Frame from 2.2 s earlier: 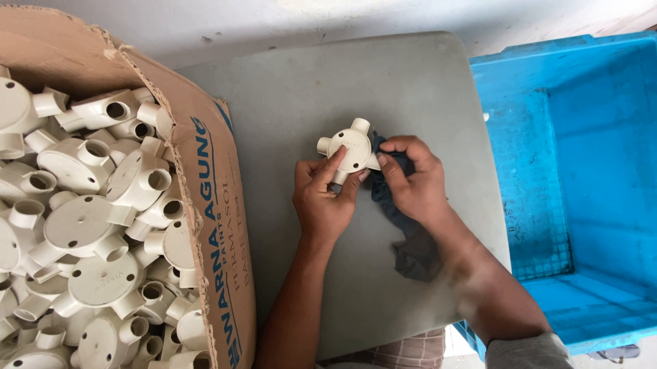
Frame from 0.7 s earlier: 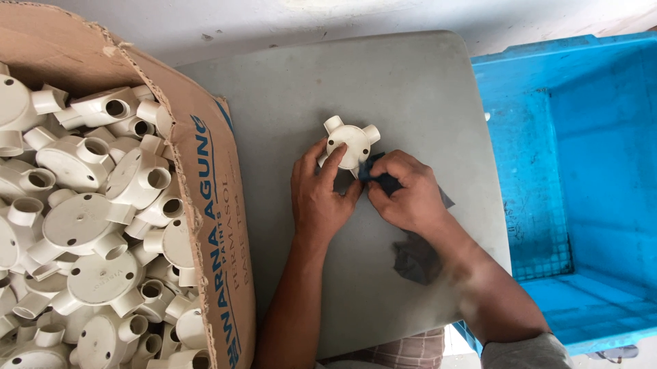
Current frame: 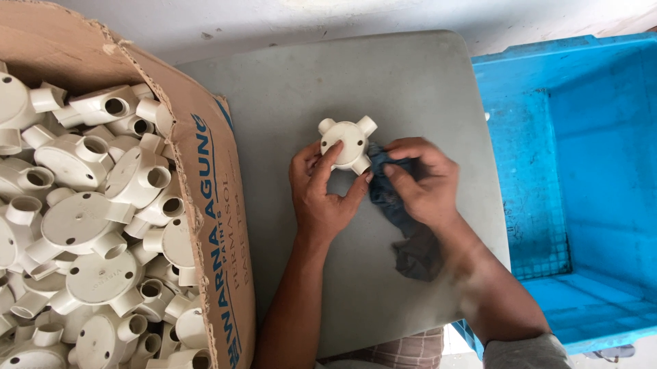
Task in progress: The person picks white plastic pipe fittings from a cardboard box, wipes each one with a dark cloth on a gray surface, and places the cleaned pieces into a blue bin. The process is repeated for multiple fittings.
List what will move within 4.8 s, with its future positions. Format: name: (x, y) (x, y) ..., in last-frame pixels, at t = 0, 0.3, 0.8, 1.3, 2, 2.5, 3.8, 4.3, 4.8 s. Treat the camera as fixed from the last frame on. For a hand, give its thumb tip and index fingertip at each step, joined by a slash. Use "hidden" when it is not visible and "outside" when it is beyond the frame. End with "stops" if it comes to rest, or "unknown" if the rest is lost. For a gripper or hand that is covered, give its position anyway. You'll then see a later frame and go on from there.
white four-way pipe fitting: (344, 145) (350, 147) (354, 151) stops
left hand: (370, 176)/(341, 142) (360, 178)/(348, 147) (353, 175)/(344, 149) (354, 174)/(343, 148) (356, 174)/(347, 150) (361, 179)/(347, 153) stops
right hand: (386, 166)/(391, 156) (387, 160)/(382, 155) (389, 161)/(382, 158) (376, 166)/(372, 159) (367, 174)/(364, 170) (379, 166)/(377, 153) (377, 169)/(375, 167) (377, 166)/(377, 165) (363, 178)/(363, 176)

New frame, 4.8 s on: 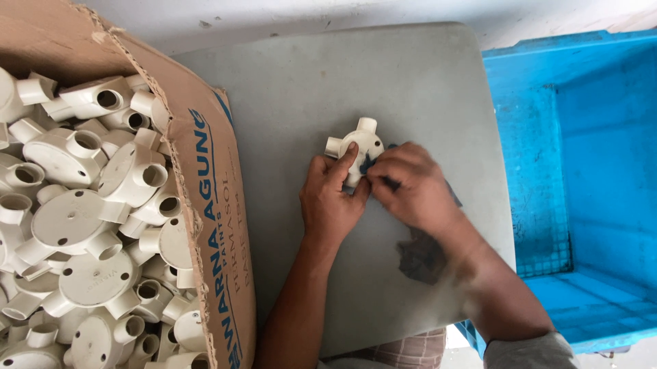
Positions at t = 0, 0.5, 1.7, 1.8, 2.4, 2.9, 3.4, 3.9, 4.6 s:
white four-way pipe fitting: (361, 152) (354, 140) (369, 152) (371, 154) (374, 162) (371, 162) (368, 163) (363, 161) (354, 157)
left hand: (364, 178)/(355, 146) (354, 168)/(340, 144) (362, 181)/(337, 140) (364, 186)/(344, 142) (367, 193)/(357, 142) (363, 196)/(346, 139) (368, 192)/(351, 143) (364, 186)/(345, 144) (360, 184)/(330, 141)
right hand: (369, 177)/(368, 175) (378, 174)/(376, 175) (383, 173)/(370, 167) (387, 175)/(374, 173) (388, 161)/(375, 150) (381, 190)/(369, 198) (394, 159)/(376, 148) (385, 193)/(372, 193) (417, 164)/(412, 155)

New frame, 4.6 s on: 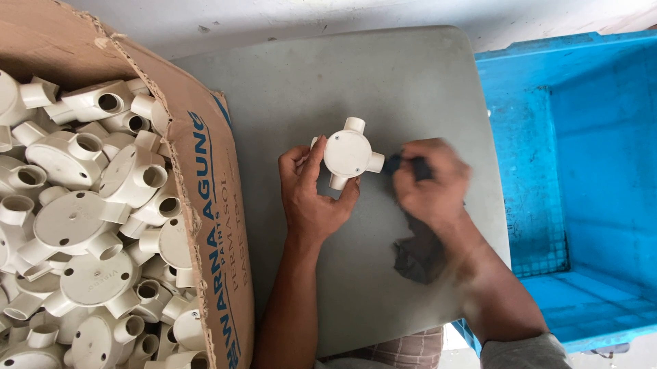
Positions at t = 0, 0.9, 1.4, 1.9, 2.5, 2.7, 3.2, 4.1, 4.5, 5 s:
white four-way pipe fitting: (347, 154) (344, 156) (347, 163) (347, 168) (344, 167) (341, 163) (339, 162) (339, 162) (342, 166) (339, 170)
dark cloth: (416, 225) (414, 226) (412, 224) (412, 225) (412, 223) (413, 221) (411, 220) (408, 223) (405, 216) (410, 221)
left hand: (353, 181)/(323, 138) (352, 182)/(324, 142) (371, 199)/(337, 141) (366, 201)/(344, 141) (349, 194)/(353, 146) (349, 190)/(352, 145) (361, 191)/(353, 154) (361, 201)/(354, 145) (365, 200)/(356, 150) (356, 188)/(343, 143)
right hand: (408, 160)/(403, 151) (372, 174)/(371, 159) (373, 170)/(368, 159) (372, 174)/(368, 165) (377, 181)/(375, 166) (378, 171)/(375, 159) (372, 166)/(367, 159) (369, 167)/(366, 165) (382, 146)/(384, 134) (366, 165)/(361, 155)

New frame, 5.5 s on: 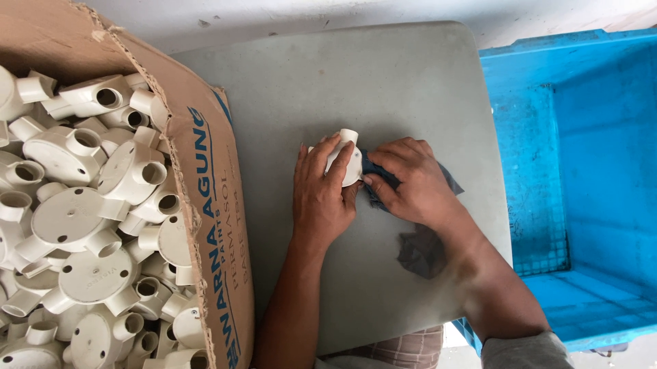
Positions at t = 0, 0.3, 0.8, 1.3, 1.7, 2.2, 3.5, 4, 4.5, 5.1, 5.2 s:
white four-way pipe fitting: (341, 164) (348, 170) (349, 166) (350, 165) (350, 173) (351, 170) (347, 166) (393, 165) (572, 183) (633, 137) (611, 129)
left hand: (357, 184)/(352, 144) (356, 193)/(347, 147) (356, 191)/(354, 148) (373, 184)/(352, 147) (347, 184)/(360, 157) (357, 195)/(355, 150) (361, 185)/(336, 145) (393, 221)/(342, 147) (529, 236)/(499, 136) (643, 141)/(619, 89) (650, 102)/(603, 87)
right hand: (369, 176)/(367, 159) (379, 165)/(384, 157) (381, 160)/(381, 150) (386, 152)/(386, 143) (384, 163)/(380, 157) (384, 170)/(383, 167) (373, 189)/(371, 155) (427, 177)/(428, 159) (605, 208)/(637, 189) (619, 172)/(644, 158) (597, 162)/(615, 153)

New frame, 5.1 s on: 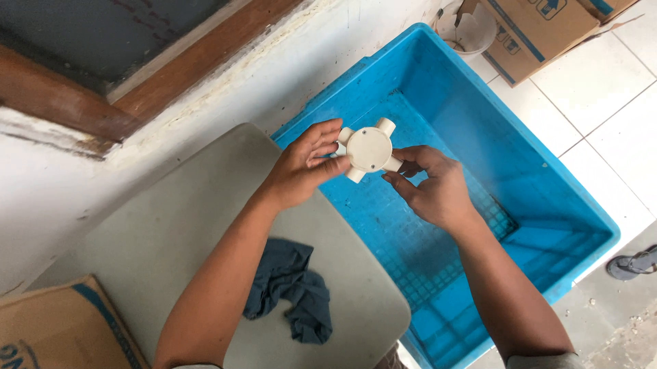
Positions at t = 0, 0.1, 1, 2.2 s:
white four-way pipe fitting: (369, 150) (367, 142) (353, 130) (347, 145)
left hand: (350, 162)/(339, 120) (348, 127)/(347, 114) (370, 106)/(346, 125) (348, 171)/(343, 148)
right hand: (388, 174)/(396, 155) (385, 167)/(394, 152) (359, 158)/(367, 157) (356, 163)/(362, 159)

